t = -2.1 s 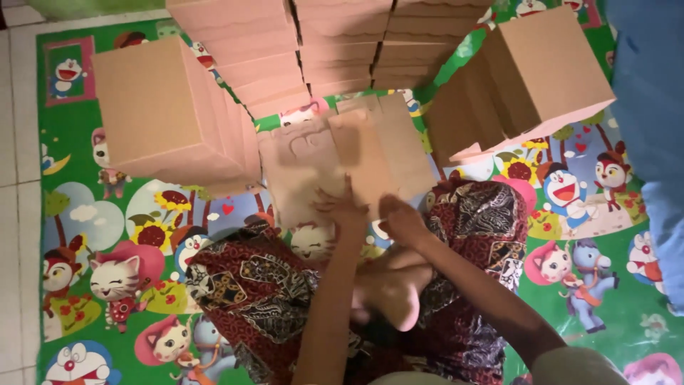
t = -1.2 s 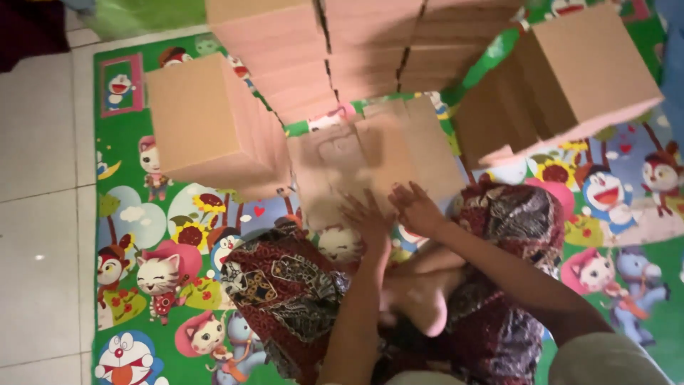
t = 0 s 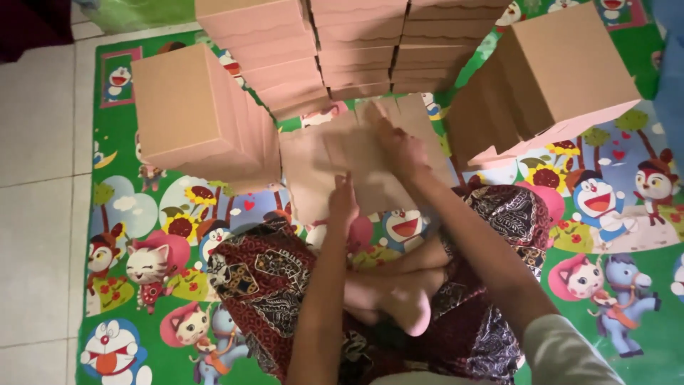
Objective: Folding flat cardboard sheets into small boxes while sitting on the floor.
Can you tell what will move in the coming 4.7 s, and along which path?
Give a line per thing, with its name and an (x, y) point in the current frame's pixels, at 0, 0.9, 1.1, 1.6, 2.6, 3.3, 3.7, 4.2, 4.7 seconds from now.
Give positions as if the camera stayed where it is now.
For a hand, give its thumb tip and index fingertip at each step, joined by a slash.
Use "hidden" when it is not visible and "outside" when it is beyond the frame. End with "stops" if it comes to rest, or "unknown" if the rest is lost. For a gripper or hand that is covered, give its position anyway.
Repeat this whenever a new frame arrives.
die-cut brown cardboard box blank: (363, 166) (370, 174) (368, 177) (369, 170) (359, 181) (355, 188) (337, 192) (347, 188) (343, 173)
left hand: (347, 204)/(348, 170) (350, 188)/(321, 166) (347, 191)/(318, 168) (346, 187)/(324, 182) (371, 169)/(352, 151) (380, 239)/(382, 220) (419, 285)/(412, 267) (364, 249)/(348, 227) (365, 200)/(353, 193)
right hand: (377, 134)/(383, 123) (424, 163)/(423, 152) (416, 155)/(435, 157) (419, 159)/(423, 153) (382, 211)/(375, 174) (389, 218)/(376, 175) (370, 237)/(374, 196) (408, 218)/(414, 181) (413, 205)/(408, 198)

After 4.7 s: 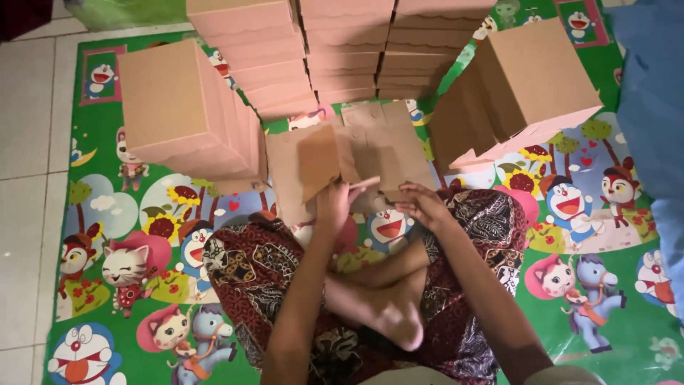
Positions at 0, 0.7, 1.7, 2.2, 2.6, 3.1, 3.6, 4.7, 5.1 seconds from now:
die-cut brown cardboard box blank: (340, 163) (339, 167) (349, 170) (350, 163) (352, 163) (353, 161) (354, 162) (361, 160) (359, 160)
left hand: (361, 189)/(349, 182) (353, 192)/(351, 170) (363, 216)/(360, 186) (371, 211)/(360, 180) (364, 219)/(355, 183) (343, 217)/(340, 182) (339, 188)/(325, 169) (329, 209)/(329, 183) (316, 190)/(316, 173)
right hand: (407, 193)/(401, 187) (371, 207)/(371, 181) (373, 209)/(373, 185) (370, 196)/(366, 174) (373, 196)/(366, 176) (379, 187)/(375, 172) (379, 194)/(376, 174) (365, 213)/(348, 189) (362, 215)/(345, 188)

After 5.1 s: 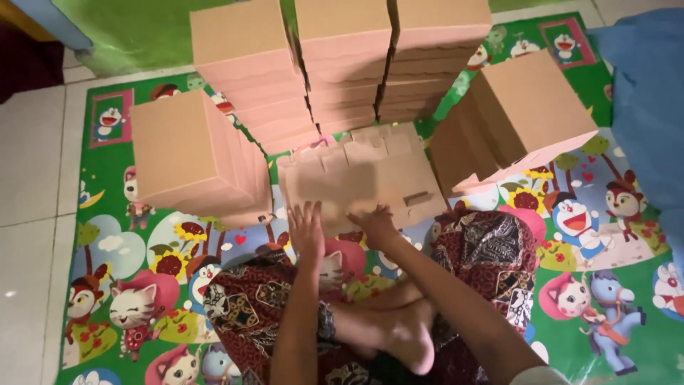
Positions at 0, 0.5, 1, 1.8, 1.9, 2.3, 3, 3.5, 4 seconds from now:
left hand: (320, 219)/(320, 203) (333, 224)/(326, 204) (337, 232)/(328, 209) (290, 234)/(281, 229) (291, 234)/(283, 230) (283, 228)/(280, 230) (342, 187)/(334, 171) (381, 180)/(381, 152) (403, 190)/(399, 170)
right hand: (368, 240)/(349, 214) (346, 235)/(342, 213) (344, 229)/(337, 218) (329, 240)/(326, 221) (313, 249)/(312, 225) (292, 255)/(286, 237) (394, 197)/(386, 198) (414, 179)/(411, 141) (420, 156)/(404, 124)

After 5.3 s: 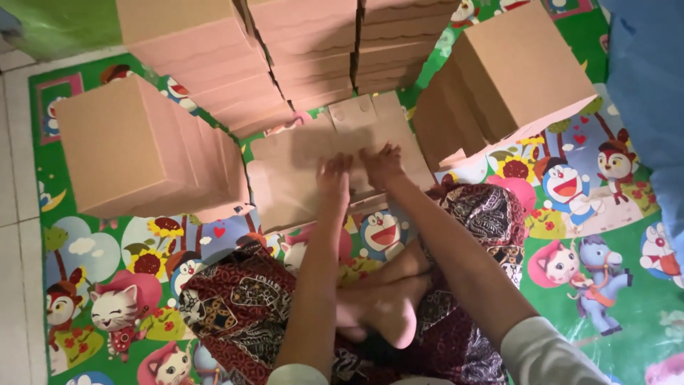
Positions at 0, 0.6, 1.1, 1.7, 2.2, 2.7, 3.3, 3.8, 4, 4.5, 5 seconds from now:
die-cut brown cardboard box blank: (337, 171) (339, 175) (340, 171) (347, 168) (343, 171) (339, 170) (341, 167) (342, 167) (344, 164) (345, 183) (344, 187)
left hand: (344, 168)/(349, 158) (330, 181)/(309, 144) (328, 210)/(329, 173) (315, 196)/(308, 156) (281, 187)/(279, 153) (306, 208)/(291, 177) (306, 209)/(286, 174) (301, 208)/(287, 172) (298, 208)/(288, 171) (312, 200)/(296, 175) (420, 183)/(407, 163)
right hand: (378, 179)/(364, 150) (370, 191)/(351, 159) (354, 177)/(351, 153) (328, 208)/(322, 163) (329, 207)/(313, 167) (321, 206)/(309, 166) (291, 210)/(291, 171) (287, 203)/(291, 176) (292, 198)/(293, 189) (379, 190)/(390, 204) (387, 211)/(399, 206)

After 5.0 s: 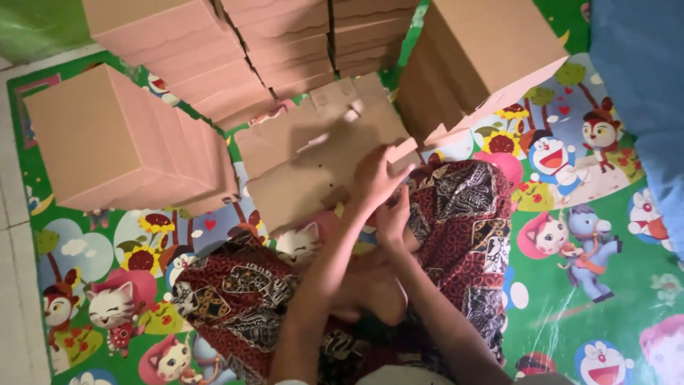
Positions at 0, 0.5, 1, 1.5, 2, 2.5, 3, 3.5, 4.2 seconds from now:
die-cut brown cardboard box blank: (333, 174) (351, 187) (326, 215) (321, 213) (337, 146) (334, 178) (332, 180) (311, 187) (298, 171)
left hand: (409, 166)/(395, 147) (372, 187)/(360, 173) (353, 225)/(348, 221) (351, 228)/(346, 221) (412, 188)/(411, 175) (349, 246)/(341, 231) (382, 239)/(379, 239) (353, 227)/(349, 237) (358, 208)/(350, 206)
right hand: (378, 196)/(389, 191) (389, 198)/(394, 193) (360, 224)/(363, 217) (368, 230)/(367, 224) (392, 198)/(400, 192) (400, 217)/(401, 201) (387, 214)/(395, 206) (381, 205)/(382, 196) (355, 197)/(357, 200)

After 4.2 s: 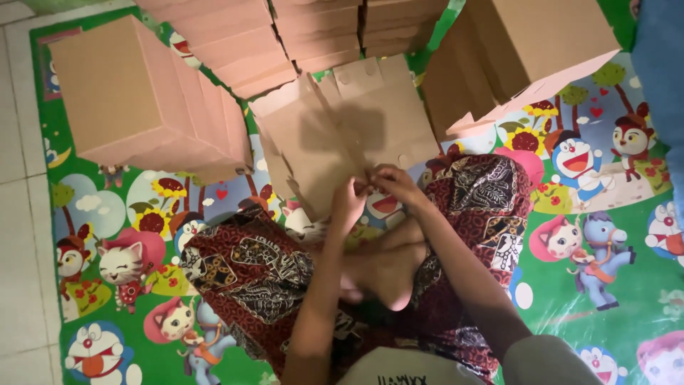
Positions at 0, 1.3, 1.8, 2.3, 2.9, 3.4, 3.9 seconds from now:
die-cut brown cardboard box blank: (318, 148) (339, 146) (327, 145) (323, 142) (322, 142) (324, 138) (328, 141)
left hand: (375, 190)/(367, 188) (395, 182)/(390, 188) (369, 192)/(369, 190) (373, 190)/(365, 183) (371, 185)/(365, 181) (380, 170)/(373, 179) (373, 123)/(344, 113)
right hand: (373, 179)/(374, 183) (391, 181)/(394, 181) (373, 194)/(374, 190) (371, 192)/(371, 191) (370, 192)/(371, 189) (374, 190)/(372, 183) (365, 176)/(373, 169)

